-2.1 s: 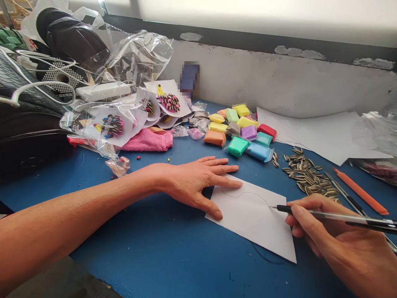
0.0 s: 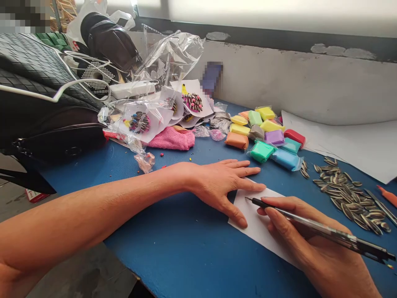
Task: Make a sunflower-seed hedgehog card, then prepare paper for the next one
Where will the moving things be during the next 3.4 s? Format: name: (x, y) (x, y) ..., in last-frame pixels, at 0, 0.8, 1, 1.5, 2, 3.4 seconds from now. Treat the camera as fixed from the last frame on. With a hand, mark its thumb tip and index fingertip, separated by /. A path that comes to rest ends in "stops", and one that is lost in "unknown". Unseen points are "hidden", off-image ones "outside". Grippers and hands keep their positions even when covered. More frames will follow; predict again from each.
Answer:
black and clear ballpoint pen: (316, 226) (336, 239) (345, 245) (374, 259) outside outside
right hand: (266, 211)/(259, 206) (277, 220)/(271, 222) (283, 224)/(277, 228) (304, 235)/(298, 244) (330, 240)/(325, 251) (335, 239)/(333, 257)

